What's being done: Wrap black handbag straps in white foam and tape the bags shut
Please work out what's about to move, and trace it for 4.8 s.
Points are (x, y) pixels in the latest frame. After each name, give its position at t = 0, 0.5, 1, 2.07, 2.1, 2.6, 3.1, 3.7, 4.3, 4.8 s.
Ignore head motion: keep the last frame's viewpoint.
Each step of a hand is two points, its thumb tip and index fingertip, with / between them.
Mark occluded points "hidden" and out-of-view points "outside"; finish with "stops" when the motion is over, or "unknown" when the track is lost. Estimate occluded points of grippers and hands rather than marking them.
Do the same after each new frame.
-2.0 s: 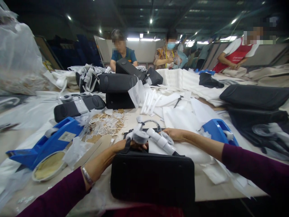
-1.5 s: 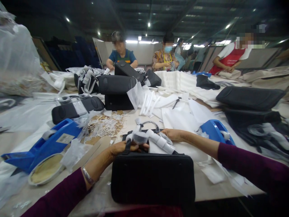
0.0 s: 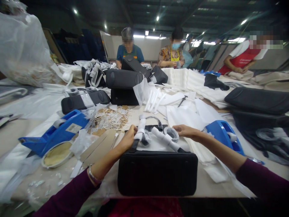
black handbag with foam-wrapped straps: (158, 164) (158, 163) (158, 163) (154, 163) (154, 163) (156, 165) (153, 165) (153, 164) (150, 162) (150, 165)
left hand: (142, 136)/(138, 133) (139, 139)/(136, 131) (139, 140)/(135, 128) (131, 131)/(131, 129) (132, 132)/(130, 129) (131, 141)/(130, 130) (129, 150)/(129, 144) (130, 147)/(134, 142) (130, 154)/(133, 151) (126, 150)/(132, 150)
right hand: (172, 136)/(171, 135) (171, 135)/(171, 128) (171, 139)/(172, 126) (173, 147)/(175, 140) (173, 147)/(175, 141) (173, 150)/(170, 136) (169, 153)/(168, 152) (173, 159)/(179, 162) (182, 155)/(175, 154) (175, 158)/(174, 154)

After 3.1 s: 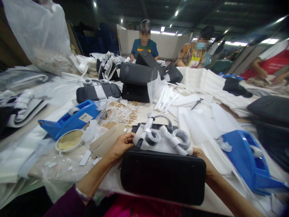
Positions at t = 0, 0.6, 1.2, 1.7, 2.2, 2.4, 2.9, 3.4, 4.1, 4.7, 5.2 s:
black handbag with foam-wrapped straps: (163, 167) (163, 166) (160, 164) (161, 167) (161, 168) (162, 166) (164, 172) (157, 173) (163, 164) (165, 168) (165, 169)
left hand: (138, 147)/(139, 141) (141, 145)/(145, 139) (140, 151)/(143, 149) (137, 147)/(143, 148) (136, 151)/(145, 148) (138, 150)/(146, 148) (131, 150)/(140, 153) (136, 167)/(139, 158) (128, 145)/(133, 141) (133, 146)/(141, 144) (141, 144)/(141, 145)
right hand: (181, 158)/(179, 156) (186, 165)/(192, 169) (199, 163)/(189, 160) (188, 164)/(187, 160) (186, 162)/(195, 166) (191, 158)/(188, 160) (195, 160)/(187, 164) (183, 172)/(181, 155) (177, 163)/(167, 148) (152, 178)/(142, 174) (145, 186)/(142, 187)

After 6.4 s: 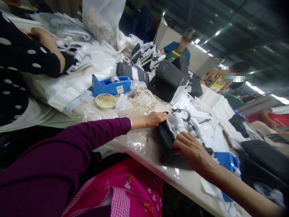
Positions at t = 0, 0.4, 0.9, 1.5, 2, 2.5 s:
black handbag with foam-wrapped straps: (182, 143) (181, 139) (179, 139) (186, 139) stops
left hand: (159, 119)/(164, 121) (164, 116)/(168, 118) (160, 118)/(165, 120) (168, 120)/(164, 119) (169, 126)/(165, 117) (163, 128)/(169, 127)
right hand: (176, 147)/(178, 152) (181, 146)/(176, 152) (183, 140)/(179, 145) (193, 140)/(189, 140) (197, 139)/(194, 140) (195, 136)/(192, 139)

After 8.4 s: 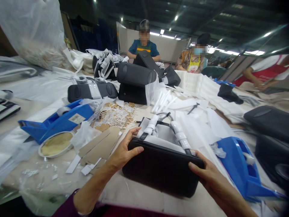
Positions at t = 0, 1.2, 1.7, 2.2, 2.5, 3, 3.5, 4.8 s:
black handbag with foam-wrapped straps: (163, 162) (161, 160) (159, 161) (155, 159) (150, 156) (148, 155) (150, 155) (161, 161)
left hand: (143, 147)/(141, 129) (144, 143)/(140, 141) (143, 146)/(140, 140) (140, 149)/(136, 139) (129, 149)/(128, 146) (132, 153)/(137, 142) (127, 155)/(130, 154) (166, 138)/(172, 140)
right hand: (190, 161)/(186, 154) (180, 157)/(182, 161) (182, 159)/(185, 162) (148, 151)/(157, 145) (151, 152)/(160, 147) (153, 152)/(163, 148) (151, 151)/(158, 148) (169, 150)/(166, 149)

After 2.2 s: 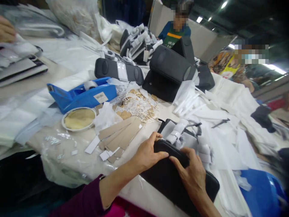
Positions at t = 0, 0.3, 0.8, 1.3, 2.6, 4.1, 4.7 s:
black handbag with foam-wrapped straps: (181, 169) (175, 163) (172, 161) (174, 161) (185, 172) (178, 165) (176, 164)
left hand: (166, 152)/(162, 139) (151, 147)/(150, 143) (155, 153)/(162, 142) (147, 152)/(153, 153) (194, 148)/(200, 152) (187, 145)/(194, 142) (187, 146)/(198, 142)
right hand: (172, 155)/(180, 151) (174, 158)/(184, 155) (177, 159)/(186, 157) (174, 156)/(180, 155) (198, 164)/(193, 160) (207, 152)/(203, 146) (198, 119)/(191, 118)

